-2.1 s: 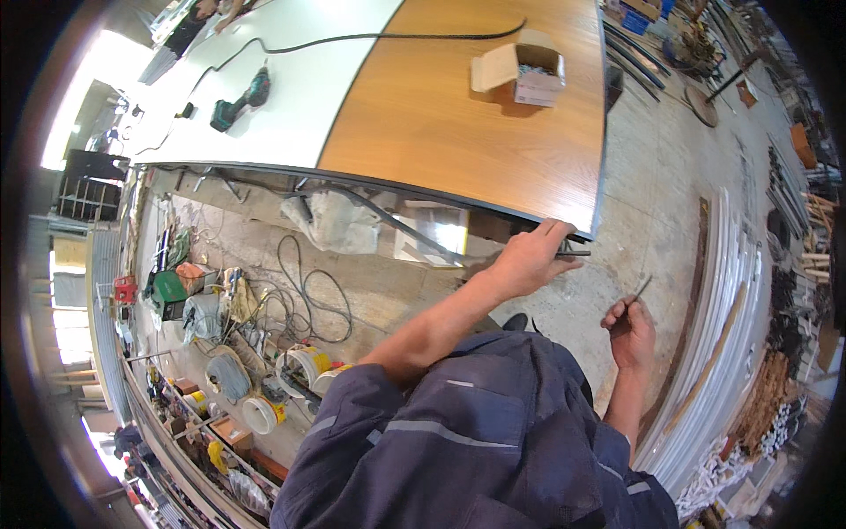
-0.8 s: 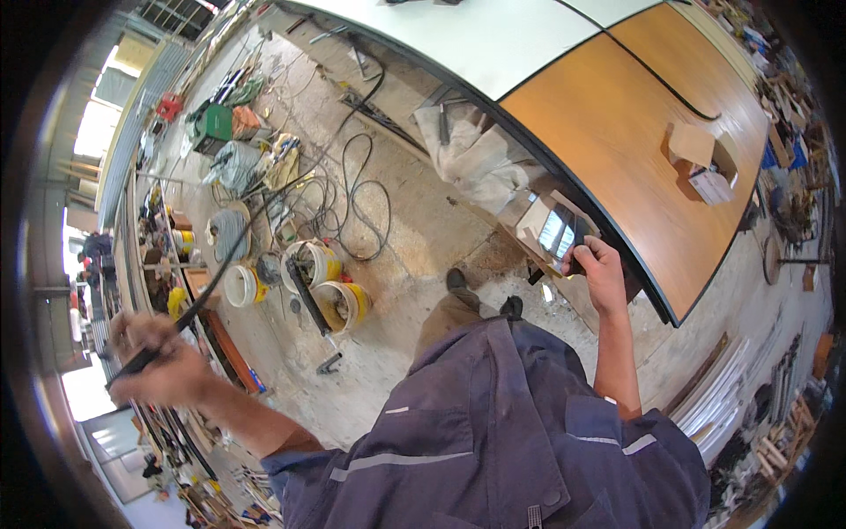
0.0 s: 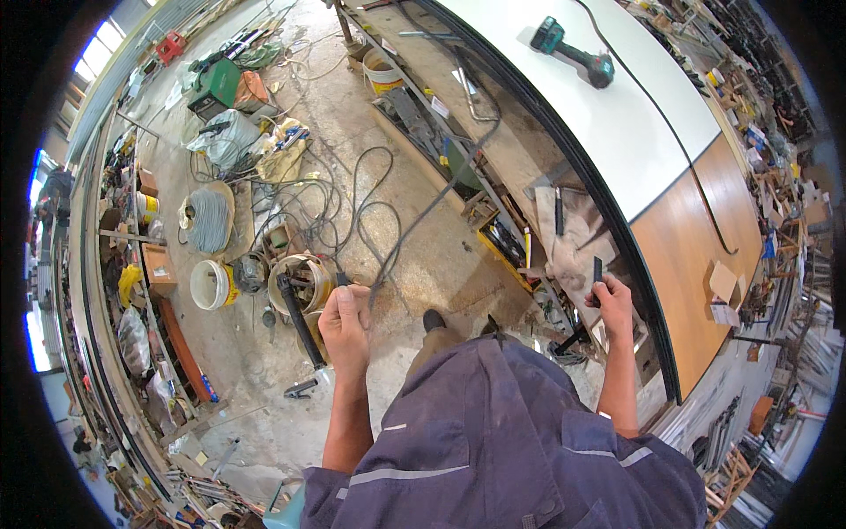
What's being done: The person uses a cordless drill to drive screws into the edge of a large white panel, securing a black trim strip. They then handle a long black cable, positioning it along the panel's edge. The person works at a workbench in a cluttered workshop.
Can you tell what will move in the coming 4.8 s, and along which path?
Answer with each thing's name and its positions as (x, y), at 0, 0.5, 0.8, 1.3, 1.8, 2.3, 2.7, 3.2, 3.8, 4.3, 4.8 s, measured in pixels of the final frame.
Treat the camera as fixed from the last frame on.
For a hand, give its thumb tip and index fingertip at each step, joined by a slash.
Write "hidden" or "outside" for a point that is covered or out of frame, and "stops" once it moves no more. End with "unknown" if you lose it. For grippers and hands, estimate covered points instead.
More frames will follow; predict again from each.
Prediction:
long black rubber trim strip: (430, 209) (442, 189) (436, 134) (419, 120) (363, 48) (311, 26) (309, 44) (314, 42) (309, 91) (313, 142) (302, 128)
dark utility knife blade: (598, 271) (623, 172) (619, 150) stops
L-shaped socket wrench with black handle: (467, 87) (467, 87) (467, 87) (467, 87) (467, 87) (467, 87) (467, 87) (467, 87) (467, 87) (467, 87) (389, 160)
left hand: (341, 290)/(365, 295) (296, 256)/(316, 258) (292, 176)/(314, 179) (303, 86)/(321, 93) (334, 46)/(351, 53) (267, 39)/(277, 40) (264, 67)/(273, 70) (281, 69)/(290, 73) (285, 129)/(290, 134) (305, 180)/(307, 179) (296, 167)/(297, 168)
right hand: (598, 282)/(591, 282) (628, 183)/(628, 180) (550, 133)/(549, 128) (503, 121)/(510, 119) (347, 84)/(351, 85) (440, 138)/(441, 144) (430, 156)/(431, 164) (394, 127)/(398, 136) (404, 187)/(406, 192) (417, 219)/(421, 220) (421, 207)/(424, 207)

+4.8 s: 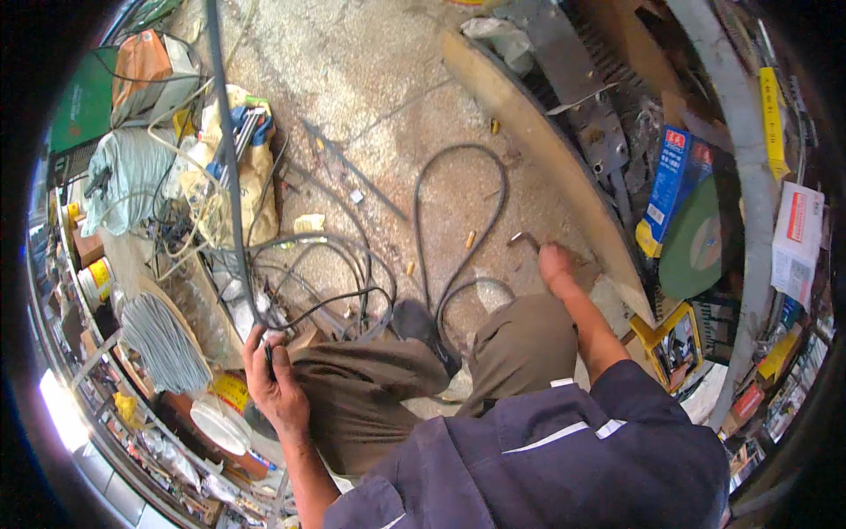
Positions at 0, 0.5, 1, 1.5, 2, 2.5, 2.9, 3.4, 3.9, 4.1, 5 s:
long black rubber trim strip: (233, 179) (362, 211) (372, 176) (447, 133) hidden hidden hidden hidden hidden hidden hidden
L-shaped socket wrench with black handle: (538, 247) (533, 260) (533, 256) outside hidden hidden hidden hidden hidden hidden hidden
left hand: (278, 350)/(280, 340) (304, 390)/(307, 382) (290, 371)/(296, 365) outside/(445, 515) unknown
right hand: (544, 255)/(545, 252) (538, 262)/(540, 254) (527, 253)/(529, 248) (608, 528)/(599, 516) unknown

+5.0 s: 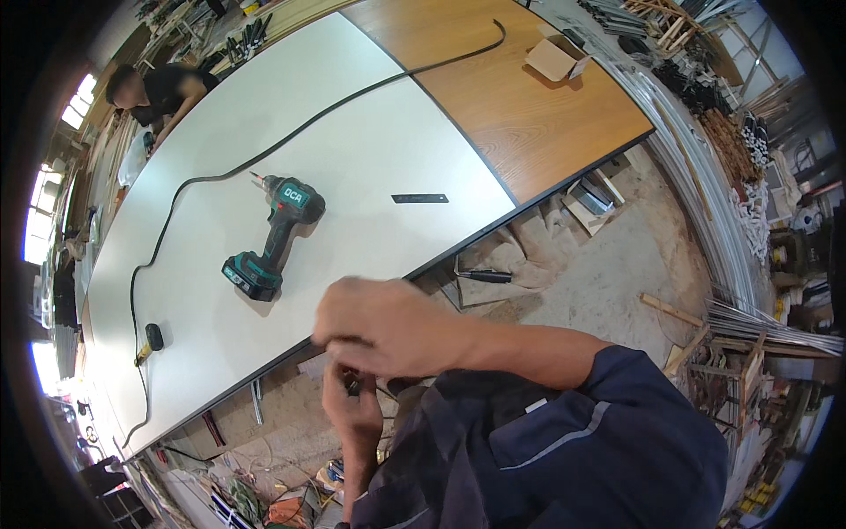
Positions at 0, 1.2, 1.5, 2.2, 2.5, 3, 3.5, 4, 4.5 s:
long black rubber trim strip: (386, 394) (348, 402) (372, 400) (283, 432) (254, 473) (238, 498) (231, 514) (161, 462) (152, 499)
L-shaped socket wrench with black handle: (349, 378) (430, 290) (433, 288) (439, 280) (414, 304) (414, 304) hidden hidden hidden
left hand: (367, 367)/(352, 353) (375, 402)/(372, 402) (350, 390)/(358, 399) (307, 329)/(322, 347) (311, 392)/(330, 390) outside outside outside (182, 527)/(182, 524)
right hand: (339, 345)/(332, 333) (491, 265)/(497, 246) (497, 250)/(490, 249) (498, 214)/(493, 227) (404, 359)/(397, 347) (326, 460)/(319, 456) (225, 485)/(230, 486) (186, 430)/(184, 419) (163, 505)/(164, 502)

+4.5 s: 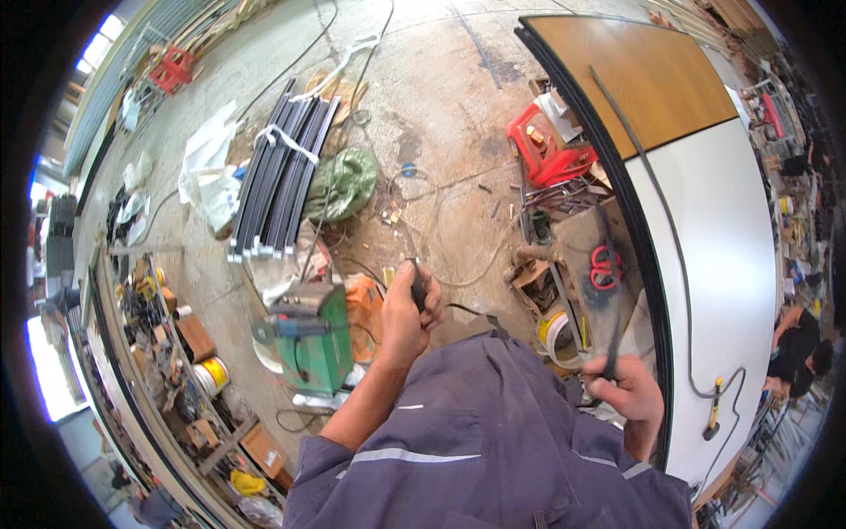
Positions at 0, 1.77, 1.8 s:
long black rubber trim strip: (613, 341) outside outside
left hand: (403, 267)/(425, 281) outside outside
right hand: (594, 385)/(590, 373) outside outside

